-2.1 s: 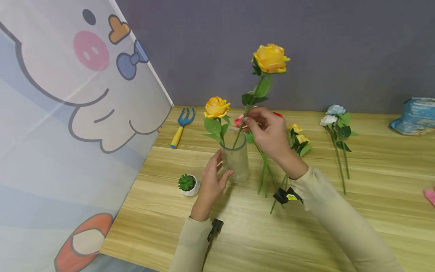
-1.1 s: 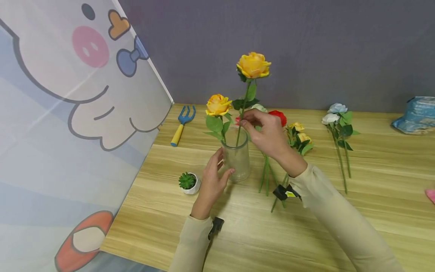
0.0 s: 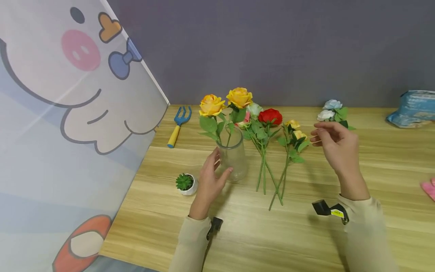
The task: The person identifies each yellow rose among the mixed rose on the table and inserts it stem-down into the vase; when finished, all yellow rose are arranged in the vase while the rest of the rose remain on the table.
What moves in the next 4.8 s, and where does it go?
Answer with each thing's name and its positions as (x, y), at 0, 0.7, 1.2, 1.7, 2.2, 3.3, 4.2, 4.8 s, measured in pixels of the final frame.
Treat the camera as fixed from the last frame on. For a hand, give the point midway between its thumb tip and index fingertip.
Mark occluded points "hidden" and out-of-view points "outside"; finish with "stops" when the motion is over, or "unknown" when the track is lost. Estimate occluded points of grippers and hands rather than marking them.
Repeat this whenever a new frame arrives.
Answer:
yellow rose: (290, 153) (290, 153) (290, 153) (291, 154) (293, 153) (298, 151) (323, 137) (334, 134)
right hand: (320, 126) (305, 155) (294, 165) (290, 166) (290, 167) (300, 157) (315, 144) (322, 140)

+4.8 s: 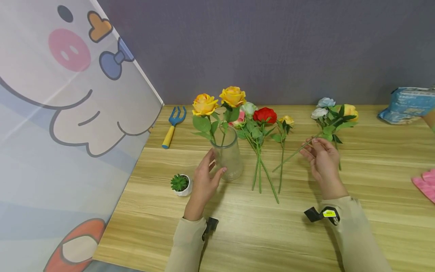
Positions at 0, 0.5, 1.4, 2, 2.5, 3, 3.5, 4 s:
yellow rose: (324, 131) (331, 131) (341, 130) (345, 129) (353, 128) (357, 128) (361, 127) (356, 129)
right hand: (316, 138) (320, 138) (328, 135) (330, 133) (337, 130) (339, 130) (342, 130) (330, 133)

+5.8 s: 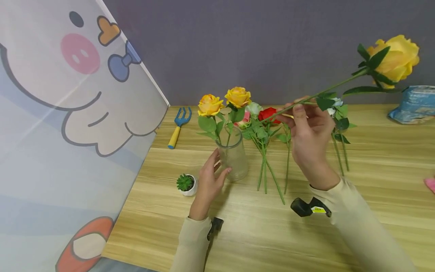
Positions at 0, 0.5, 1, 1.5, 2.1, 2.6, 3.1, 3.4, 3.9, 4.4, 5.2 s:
yellow rose: (334, 87) (312, 82) (303, 80) (282, 83) (271, 91) (268, 97) (248, 124) (244, 131) stops
right hand: (296, 102) (280, 100) (272, 101) (260, 108) (252, 114) (251, 122) (256, 138) (296, 127) (322, 125) (307, 136) (298, 145)

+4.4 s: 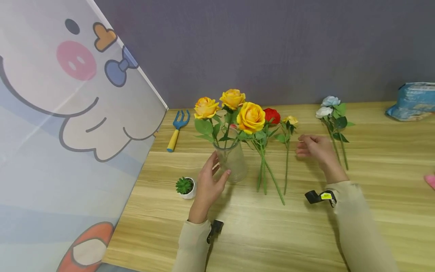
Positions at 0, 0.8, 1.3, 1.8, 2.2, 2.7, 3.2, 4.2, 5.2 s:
yellow rose: (287, 144) (287, 144) (287, 144) (287, 144) (287, 145) (288, 144) (292, 140) (301, 131) (323, 124)
right hand: (305, 136) (296, 145) (293, 148) (291, 149) (291, 149) (292, 150) (296, 147) (302, 136) (317, 127)

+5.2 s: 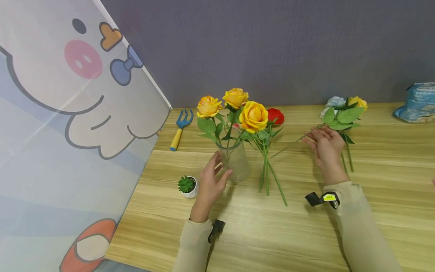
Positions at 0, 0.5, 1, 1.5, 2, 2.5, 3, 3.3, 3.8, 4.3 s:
yellow rose: (327, 125) (336, 123) (344, 124) (353, 121) (360, 120) (372, 116) (383, 115) (383, 118) (359, 125) (350, 128)
right hand: (321, 127) (326, 126) (333, 125) (342, 121) (347, 118) (355, 116) (364, 116) (361, 119) (335, 127) (303, 130)

